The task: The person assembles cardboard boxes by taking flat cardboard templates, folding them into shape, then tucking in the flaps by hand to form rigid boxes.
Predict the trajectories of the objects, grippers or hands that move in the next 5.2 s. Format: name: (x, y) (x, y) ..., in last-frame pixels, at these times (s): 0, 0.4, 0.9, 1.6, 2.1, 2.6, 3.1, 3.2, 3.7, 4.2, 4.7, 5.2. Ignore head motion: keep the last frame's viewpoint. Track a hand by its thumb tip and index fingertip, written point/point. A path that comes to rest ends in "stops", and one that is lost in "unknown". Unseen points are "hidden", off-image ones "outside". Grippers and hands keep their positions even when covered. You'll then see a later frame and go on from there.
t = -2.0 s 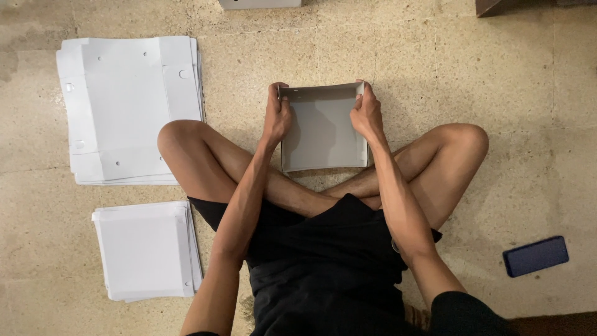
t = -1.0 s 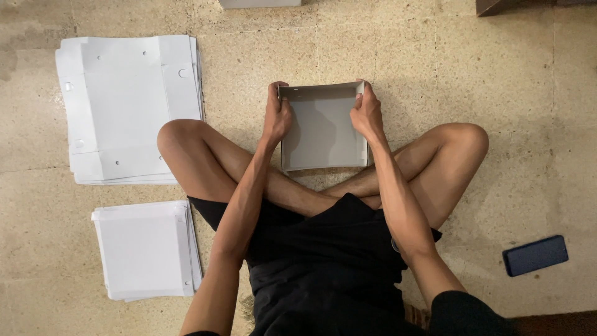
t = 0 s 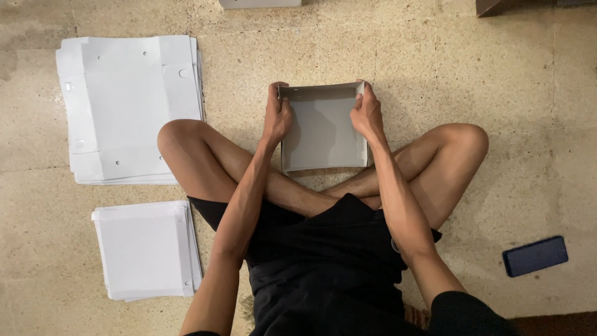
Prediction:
left hand: (284, 100)/(287, 85) (282, 101)/(288, 85) (281, 105)/(288, 85) (282, 103)/(289, 85) (282, 104)/(289, 85) (282, 102)/(288, 84) (281, 101)/(289, 83) (281, 99)/(289, 84) (283, 92)/(282, 79) (347, 103)/(350, 99) (357, 96)/(354, 93) (350, 94)/(353, 92)
right hand: (360, 94)/(358, 82) (360, 95)/(359, 82) (357, 101)/(360, 82) (358, 100)/(358, 82) (355, 104)/(358, 82) (358, 100)/(357, 80) (357, 99)/(357, 80) (359, 97)/(358, 80) (363, 87)/(362, 80) (362, 89)/(360, 82) (368, 90)/(363, 101) (368, 89)/(364, 103)

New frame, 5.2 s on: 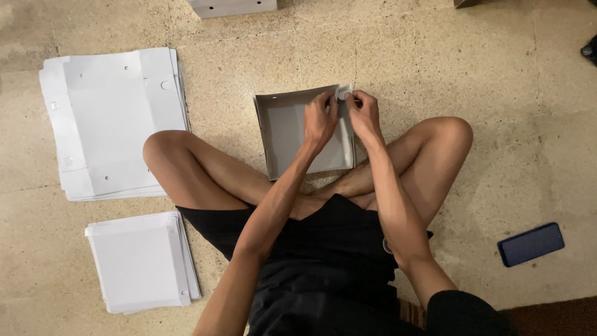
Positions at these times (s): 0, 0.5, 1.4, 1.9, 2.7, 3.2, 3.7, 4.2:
left hand: (332, 100)/(335, 97) (337, 101)/(337, 96) (336, 100)/(335, 91) (340, 104)/(339, 96) (337, 108)/(337, 95) (332, 116)/(335, 102) stops
right hand: (350, 93)/(346, 107) (348, 94)/(345, 106) (345, 96)/(343, 107) (345, 97)/(342, 104) (343, 95)/(336, 102) (340, 97)/(338, 112) (336, 97)/(338, 111) (334, 98)/(341, 103)

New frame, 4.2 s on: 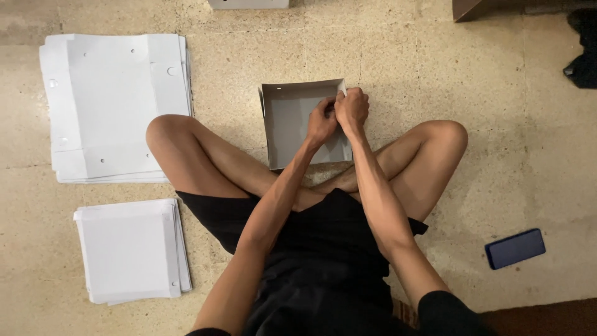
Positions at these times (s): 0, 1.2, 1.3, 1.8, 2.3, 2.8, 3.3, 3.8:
open gray cardboard box: (305, 123) (301, 101) (306, 104) (296, 109) (295, 106) (298, 105) stops
left hand: (335, 111)/(338, 98) (306, 157)/(308, 160) (296, 159)/(298, 161) (267, 124)/(250, 98) (267, 145)/(257, 148) (254, 138)/(252, 148) (262, 139)/(255, 148) (262, 141)/(254, 149)
right hand: (338, 95)/(344, 100) (362, 112)/(363, 116) (359, 112)/(373, 101) (340, 121)/(343, 128) (339, 120)/(345, 132) stops

